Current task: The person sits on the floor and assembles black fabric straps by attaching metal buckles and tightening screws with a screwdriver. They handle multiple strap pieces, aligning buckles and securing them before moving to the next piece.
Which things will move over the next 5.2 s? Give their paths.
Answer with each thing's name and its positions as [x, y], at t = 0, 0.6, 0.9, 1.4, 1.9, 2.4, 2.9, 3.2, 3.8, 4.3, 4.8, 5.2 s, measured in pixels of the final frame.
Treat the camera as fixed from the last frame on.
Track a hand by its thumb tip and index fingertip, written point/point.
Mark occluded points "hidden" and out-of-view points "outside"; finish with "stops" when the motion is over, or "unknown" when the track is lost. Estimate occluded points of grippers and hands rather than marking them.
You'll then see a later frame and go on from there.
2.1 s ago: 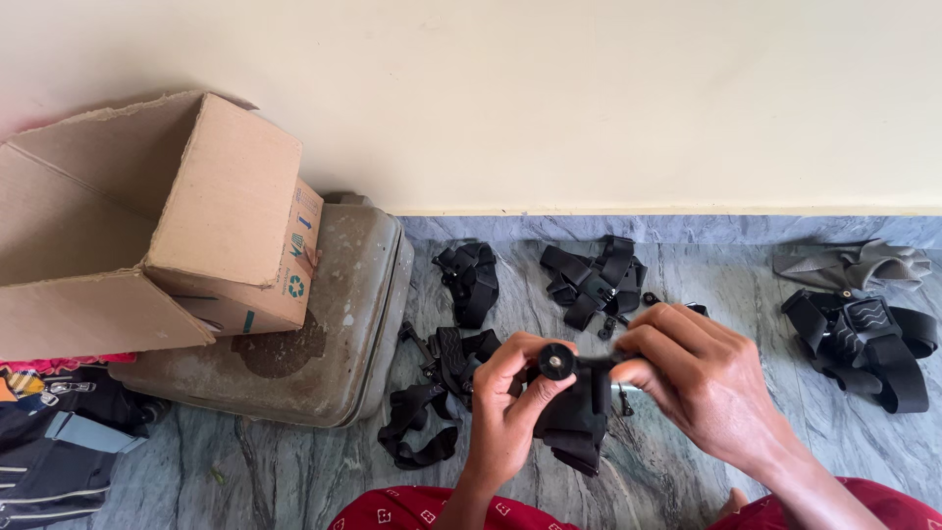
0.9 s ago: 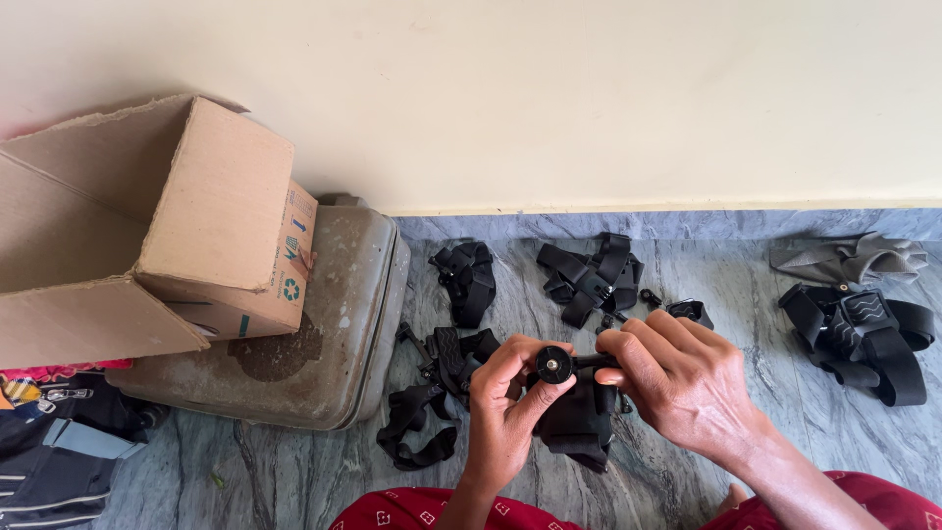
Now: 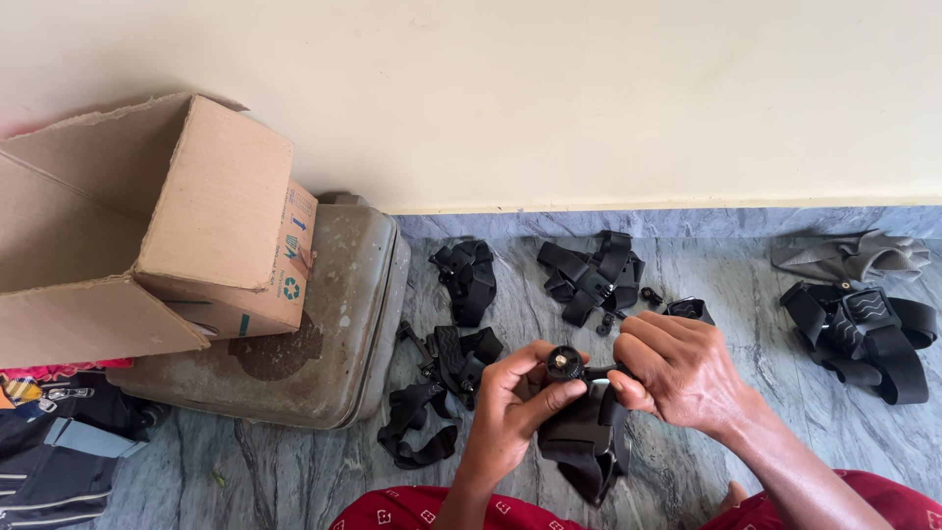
black head strap with camera mount: [583, 424] [586, 418] [586, 417] [589, 413] [579, 415] [628, 351] [781, 252] [810, 285] [804, 295] stops
left hand: [581, 386]/[582, 367] [585, 381]/[580, 362] [585, 381]/[582, 362] [584, 372]/[579, 354] [562, 357]/[581, 346] [577, 423]/[581, 379] outside outside outside [465, 488]/[452, 459] outside outside
right hand: [604, 367]/[640, 360] [600, 369]/[641, 356] [604, 347]/[637, 359] [596, 337]/[636, 355] [601, 335]/[632, 355] [663, 277]/[695, 299] [832, 194]/[847, 214] [856, 222]/[859, 220] [825, 254]/[853, 236] [672, 335]/[681, 323] [650, 335]/[657, 326] [636, 340]/[639, 327]

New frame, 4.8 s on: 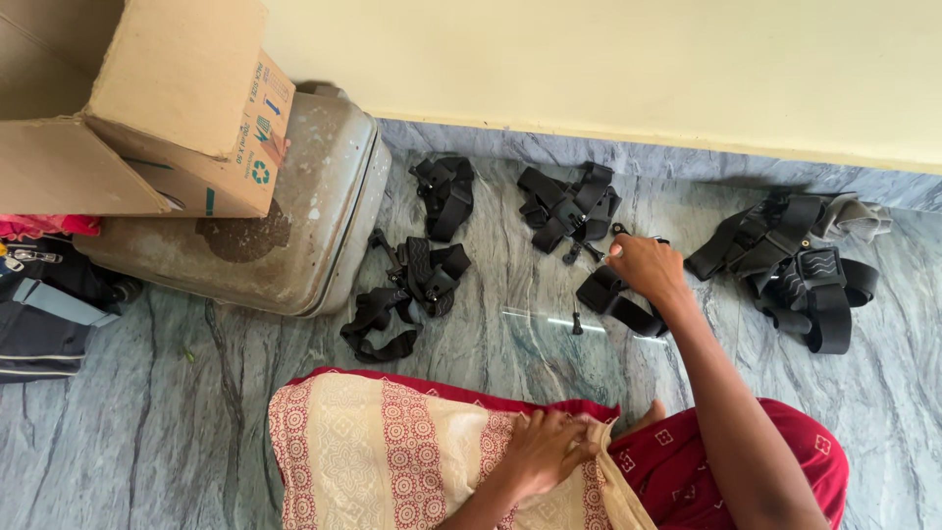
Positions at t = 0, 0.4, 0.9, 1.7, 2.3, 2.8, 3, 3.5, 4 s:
black head strap with camera mount: [562, 208] [562, 208] [562, 208] [564, 215] [551, 223] [546, 274] [553, 267] [517, 262] [518, 281]
small round black mount adapter: [620, 231] [620, 231] [620, 231] [620, 231] [620, 231] [620, 231] [620, 231] [620, 231] [571, 280]
left hand: [597, 458]/[580, 442] [608, 451]/[572, 458] [509, 307]/[502, 304] [519, 296]/[521, 290] [510, 265]/[513, 259] [509, 252]/[511, 224] [513, 251]/[521, 224] [496, 253]/[492, 220] [492, 280]/[492, 253]
right hand: [609, 260]/[617, 253] [595, 263]/[600, 252] [602, 231]/[600, 225] [583, 222]/[581, 212] [577, 224]/[573, 196] [618, 192]/[597, 196] [595, 234]/[563, 207] [587, 227]/[589, 213] [575, 281]/[565, 277]

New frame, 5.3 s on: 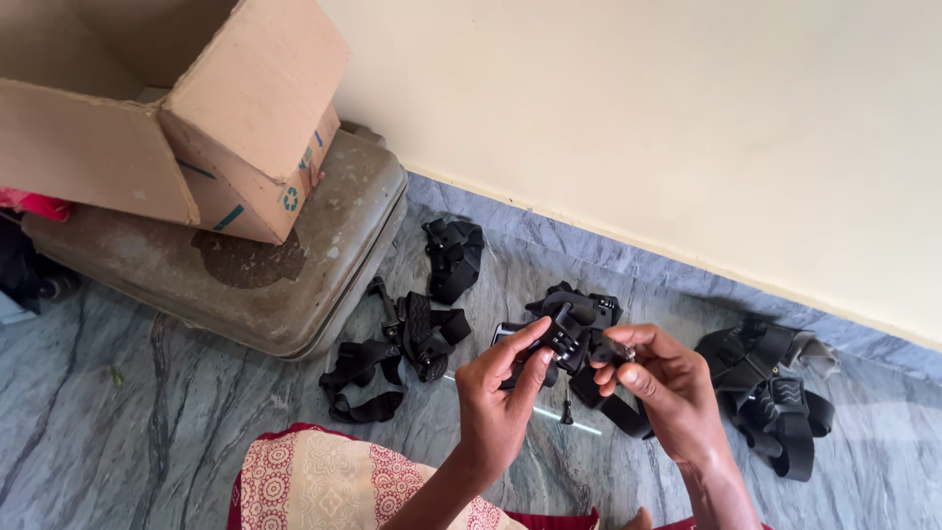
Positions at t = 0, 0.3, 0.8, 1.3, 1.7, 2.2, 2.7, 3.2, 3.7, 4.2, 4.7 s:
black head strap with camera mount: [545, 339] [536, 340] [534, 344] [539, 343] [569, 382] [578, 427] [573, 429] [574, 431] [572, 436] [565, 443] [550, 446]
small round black mount adapter: [609, 350] [608, 365] [615, 374] [614, 376] [605, 377] [588, 384] [575, 386] [586, 392] [586, 392] [565, 385] [557, 378]
left hand: [547, 352]/[545, 318] [552, 359]/[546, 328] [553, 363]/[547, 342] [563, 372]/[556, 345] [585, 391]/[576, 353] [584, 402]/[574, 361] [563, 389]/[566, 365] [579, 408]/[576, 375] [575, 411]/[575, 385] [564, 404]/[572, 381] [547, 394]/[565, 382]
right hand: [624, 370]/[609, 338] [610, 389]/[607, 349] [610, 396]/[609, 354] [602, 398]/[608, 357] [589, 407]/[600, 359] [604, 384]/[590, 366] [593, 396]/[584, 367] [596, 408]/[587, 370] [594, 402]/[580, 369] [608, 400]/[601, 370] [579, 463]/[588, 399]

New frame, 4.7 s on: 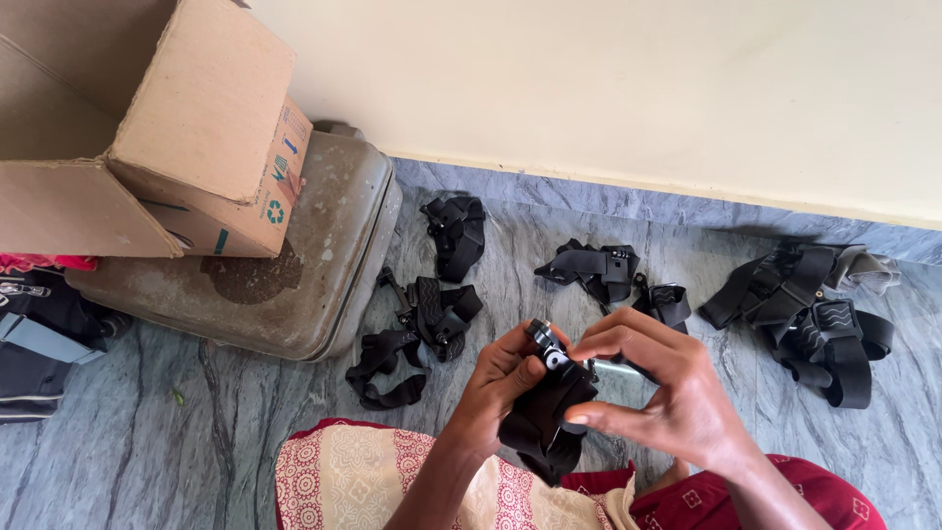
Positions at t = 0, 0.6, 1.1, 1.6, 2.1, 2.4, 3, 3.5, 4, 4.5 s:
black head strap with camera mount: [548, 412] [548, 415] [535, 431] [533, 403] [531, 375] [530, 386] [544, 403] [548, 405] [557, 409] [561, 401]
small round black mount adapter: [546, 343] [544, 345] [542, 364] [530, 347] [516, 339] [517, 336] [536, 351] [541, 356] [551, 356] [550, 354]
black thumb screw: [586, 372] [586, 372] [586, 372] [586, 372] [577, 364] [625, 262] [584, 358] stops
left hand: [539, 361]/[562, 345] [553, 374]/[551, 321] [548, 373]/[550, 347] [537, 361]/[538, 323] [521, 348]/[518, 327] [528, 347]/[522, 315] [543, 362]/[544, 325] [547, 363]/[553, 329] stops
right hand: [574, 425]/[579, 359] [588, 391]/[577, 379] [594, 404]/[578, 392] [597, 321]/[598, 298] [580, 359]/[580, 353] [626, 276]/[612, 253] [602, 371]/[605, 352] [599, 388]/[602, 361] [589, 382]/[591, 355] [603, 351]/[620, 336]

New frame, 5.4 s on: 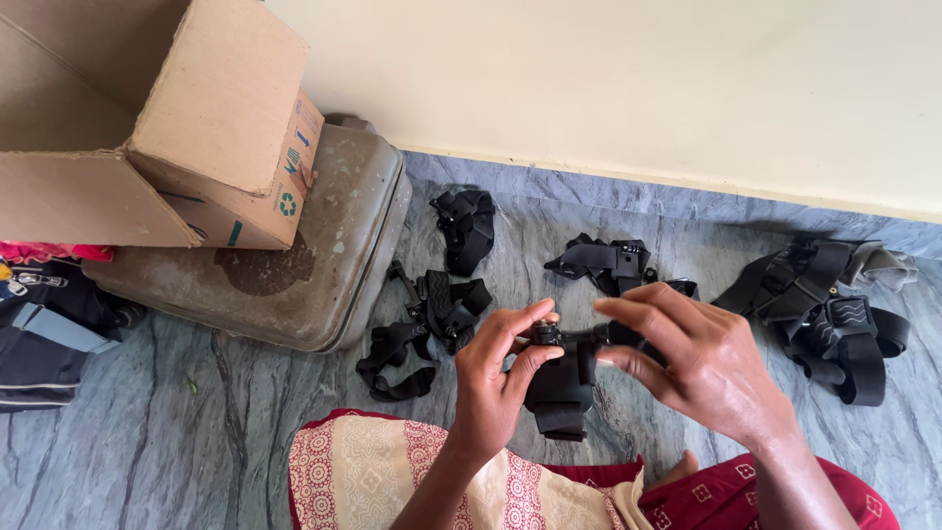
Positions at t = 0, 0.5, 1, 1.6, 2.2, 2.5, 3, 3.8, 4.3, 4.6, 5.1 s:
black head strap with camera mount: [559, 387] [564, 390] [564, 389] [567, 391] [568, 392] [571, 394] [576, 394] [581, 394] [574, 386] stops
small round black mount adapter: [546, 336] [550, 338] [551, 339] [554, 339] [557, 341] [560, 345] [568, 348] [567, 349] [567, 342] [564, 342] [557, 337]
black thumb screw: [589, 337] [596, 340] [598, 339] [599, 341] [600, 342] [600, 347] [602, 352] [601, 346] [596, 339] [590, 337] [589, 332]
left hand: [553, 345]/[551, 300] [555, 349]/[552, 301] [560, 350]/[556, 303] [559, 352]/[557, 305] [563, 354]/[562, 310] [569, 359]/[565, 312] [573, 361]/[569, 317] [576, 363]/[566, 313] [567, 356]/[563, 330] [566, 355]/[560, 335] [550, 344]/[555, 321]
right hand: [605, 361]/[615, 312] [604, 361]/[615, 317] [601, 361]/[618, 326] [601, 362]/[617, 325] [604, 363]/[611, 316] [599, 364]/[605, 330] [592, 368]/[600, 333] [591, 363]/[602, 334] [591, 351]/[601, 327] [591, 344]/[597, 320] [588, 343]/[601, 319]

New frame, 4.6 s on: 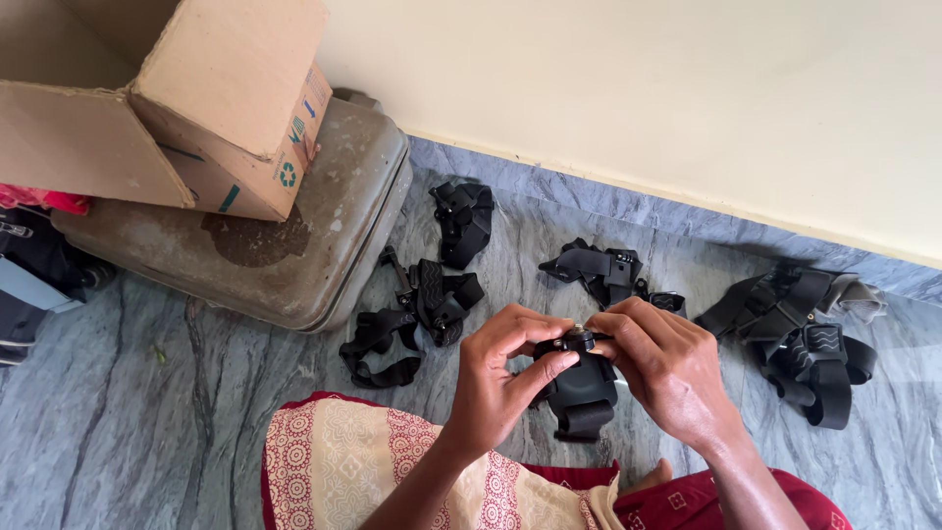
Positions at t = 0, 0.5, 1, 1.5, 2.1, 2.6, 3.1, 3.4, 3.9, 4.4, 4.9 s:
black head strap with camera mount: [580, 389] [578, 387] [574, 392] [572, 389] [612, 305] [793, 278] stops
black head strap with camera mount: [667, 305] [667, 305] [667, 305] [667, 305] [667, 305] [667, 305] [662, 342] [659, 325] [641, 315] [623, 323] [555, 319]
small round black mount adapter: [578, 340] [574, 334] [566, 343] [565, 344] [638, 278] [807, 282] [799, 288] stops
left hand: [570, 356]/[565, 336] [555, 344]/[562, 321] [569, 362]/[569, 328] [571, 360]/[567, 333] [562, 352]/[570, 316] [566, 361]/[574, 334] [574, 361]/[580, 337] [576, 360]/[582, 334] [578, 359]/[585, 334] [579, 359]/[583, 332] [572, 349]/[577, 323]
right hand: [593, 348]/[602, 324] [590, 347]/[605, 324] [584, 355]/[593, 330] [583, 348]/[593, 334] [660, 281]/[668, 272] [826, 280]/[836, 261] [643, 306]/[659, 287] [657, 288]/[650, 284] [646, 312]/[645, 307] [577, 330]/[584, 319] [661, 301]/[652, 290]

